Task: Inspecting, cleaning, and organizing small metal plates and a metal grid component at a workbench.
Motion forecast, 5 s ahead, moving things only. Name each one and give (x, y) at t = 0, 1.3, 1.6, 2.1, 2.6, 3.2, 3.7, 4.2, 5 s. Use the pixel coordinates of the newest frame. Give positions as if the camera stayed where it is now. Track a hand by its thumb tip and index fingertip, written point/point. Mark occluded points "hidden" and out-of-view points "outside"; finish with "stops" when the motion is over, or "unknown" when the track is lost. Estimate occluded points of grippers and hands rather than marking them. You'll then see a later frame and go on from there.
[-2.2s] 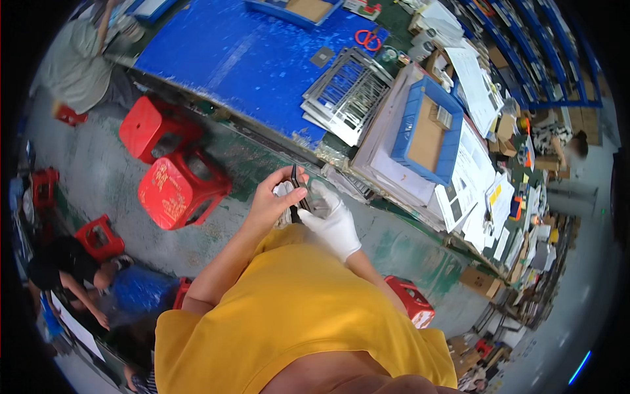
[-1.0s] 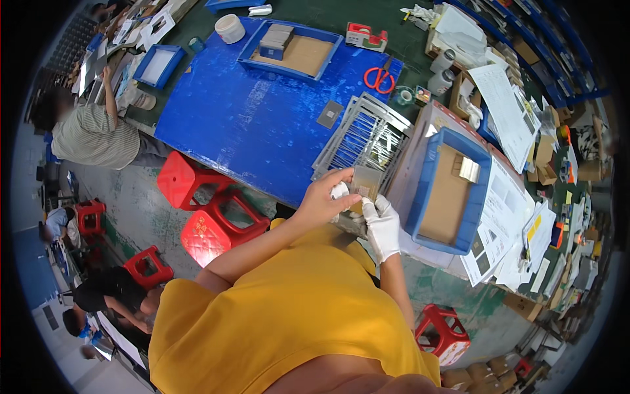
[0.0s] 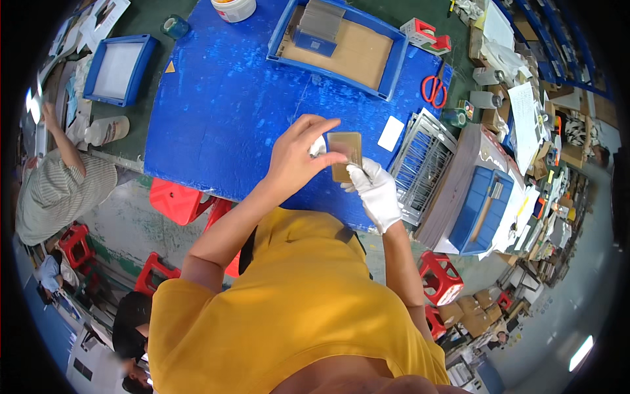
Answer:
small stack of metal cards: (345, 156) (315, 51) (309, 50) (313, 51) (307, 49) hidden hidden hidden hidden
gray metal card with QR code: (391, 133) (391, 133) (391, 133) (391, 133) (391, 133) (391, 133) (390, 135) (378, 133) (316, 122)
crumpled white cloth: (318, 147) (298, 51) (292, 53) (291, 58) (292, 65) (343, 149) (341, 138) (346, 151) (346, 151)
left hand: (338, 151)/(338, 122) (298, 49)/(295, 33) (297, 49)/(294, 33) (293, 51)/(288, 35) (290, 49)/(287, 35) (354, 158)/(357, 142) (382, 153)/(393, 134) (371, 137)/(380, 116) (208, 82)/(193, 74)
right hand: (350, 167)/(344, 161) (329, 58)/(341, 50) (324, 58)/(337, 48) (332, 61)/(334, 56) (324, 61)/(327, 57) (367, 158)/(374, 147) (393, 201)/(402, 194) (395, 197)/(402, 188) (345, 195)/(345, 185)

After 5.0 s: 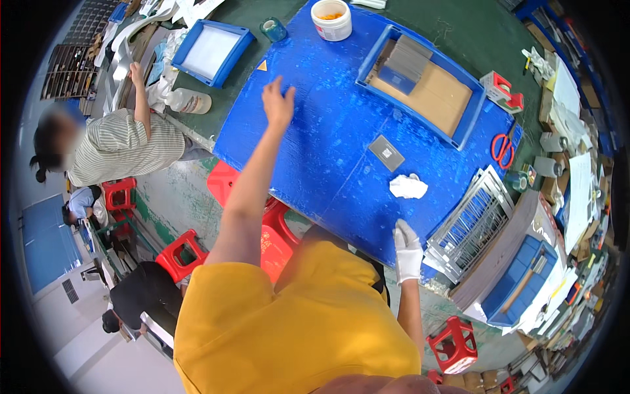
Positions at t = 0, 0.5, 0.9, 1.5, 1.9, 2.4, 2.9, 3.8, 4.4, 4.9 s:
small triangular brass scraper: (262, 66) (260, 64) (294, 87) (391, 169) (418, 163) (408, 158) (400, 160) (397, 155) stops
left hand: (293, 89)/(280, 77) (261, 65)/(252, 62) (274, 71)/(270, 72) (379, 157)/(382, 133) (381, 164)/(385, 139) (380, 164)/(385, 140) unknown
right hand: (397, 231)/(399, 221) (378, 239)/(381, 232) (376, 224)/(379, 216) (394, 177)/(392, 173) (412, 163)/(412, 163) (405, 162)/(406, 158) (405, 163)/(406, 160) (402, 157)/(404, 158) stops

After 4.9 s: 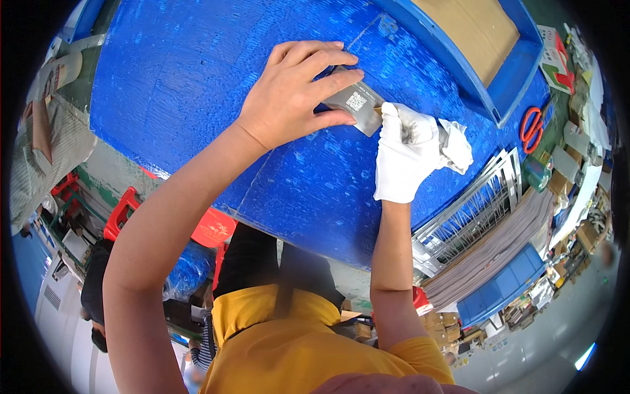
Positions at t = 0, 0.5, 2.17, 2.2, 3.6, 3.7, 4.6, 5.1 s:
gray metal card with QR code: (355, 101) (355, 101) (357, 102) (357, 102) (477, 114) (521, 117) (544, 132) (544, 132)
small triangular brass scraper: (378, 109) (403, 112) (377, 110) (376, 110) (438, 199) stops
stack of metal grid frames: (468, 210) (468, 210) (468, 210) (468, 210) (468, 210) (468, 210) (444, 204) (443, 236)
left hand: (343, 119)/(361, 78) (343, 117)/(361, 77) (346, 119)/(362, 79) (346, 119)/(362, 78) (474, 101)/(478, 85) (522, 113)/(526, 101) (479, 178)/(492, 142) (475, 181)/(477, 157)
right hand: (383, 110)/(388, 111) (401, 113)/(407, 112) (382, 113)/(392, 115) (382, 113)/(392, 115) (361, 269)/(364, 258) (366, 272)/(368, 261) (407, 251)/(401, 238) (398, 276)/(412, 269)

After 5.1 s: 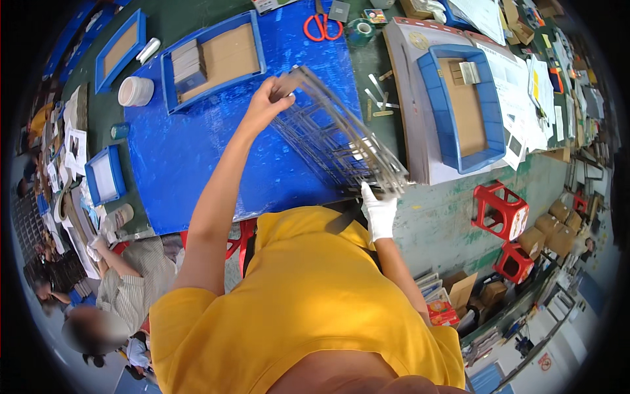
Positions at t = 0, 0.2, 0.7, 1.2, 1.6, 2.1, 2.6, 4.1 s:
stack of metal grid frames: (337, 133) (307, 155) (313, 162) (319, 150) (310, 159) (313, 157) (315, 156) (316, 152)
left hand: (293, 96)/(288, 88) (261, 123)/(256, 109) (278, 124)/(270, 106) (298, 114)/(275, 87) (305, 110)/(275, 80) stops
right hand: (361, 185)/(378, 174) (353, 192)/(376, 173) (349, 211)/(351, 199) (335, 204)/(342, 194) (354, 209)/(360, 181) (335, 169)/(342, 143) (348, 161)/(354, 134) (323, 167)/(328, 137)

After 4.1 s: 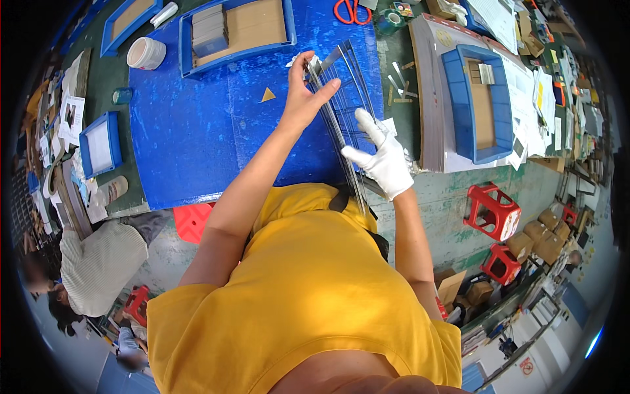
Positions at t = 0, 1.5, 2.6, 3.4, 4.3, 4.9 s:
stack of metal grid frames: (346, 126) (351, 125) (354, 118) (369, 122) (365, 116) (354, 122)
left hand: (340, 83)/(310, 53) (340, 85)/(309, 52) (339, 87)/(310, 53) (323, 116)/(316, 105) (323, 115)/(327, 123) (311, 126)/(313, 133)
right hand: (351, 143)/(358, 113) (351, 144)/(363, 113) (362, 135)/(392, 101) (395, 132)/(396, 121) (404, 134)/(400, 123) (387, 140)/(385, 131)

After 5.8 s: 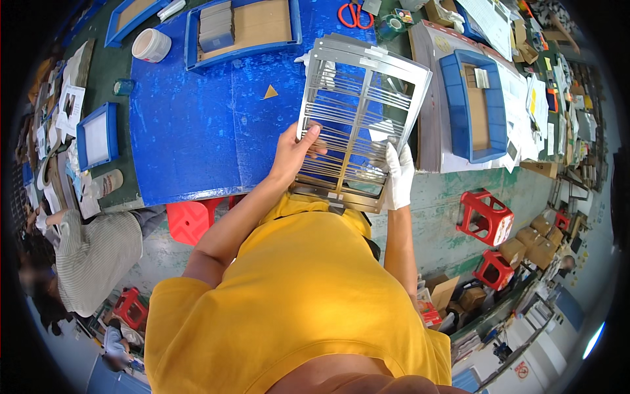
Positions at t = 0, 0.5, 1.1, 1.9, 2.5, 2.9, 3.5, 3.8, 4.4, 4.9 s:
stack of metal grid frames: (358, 123) (359, 125) (360, 131) (334, 121) (354, 112) (341, 119) (354, 120) (355, 124) (365, 131) (356, 133)
left hand: (317, 125)/(318, 128) (314, 123)/(319, 124) (336, 117)/(324, 98) (354, 109)/(349, 87) (372, 118)/(366, 95) (359, 114)/(356, 90) (363, 116)/(361, 98) (365, 116)/(357, 112) (372, 116)/(364, 120) (362, 109)/(353, 119)
right hand: (390, 144)/(388, 136) (392, 146)/(387, 137) (372, 130)/(372, 130) (334, 150)/(337, 135) (330, 155)/(342, 136) (322, 153)/(336, 135) (348, 161)/(342, 146) (392, 160)/(377, 153) (408, 177)/(389, 174) (407, 181)/(387, 177)

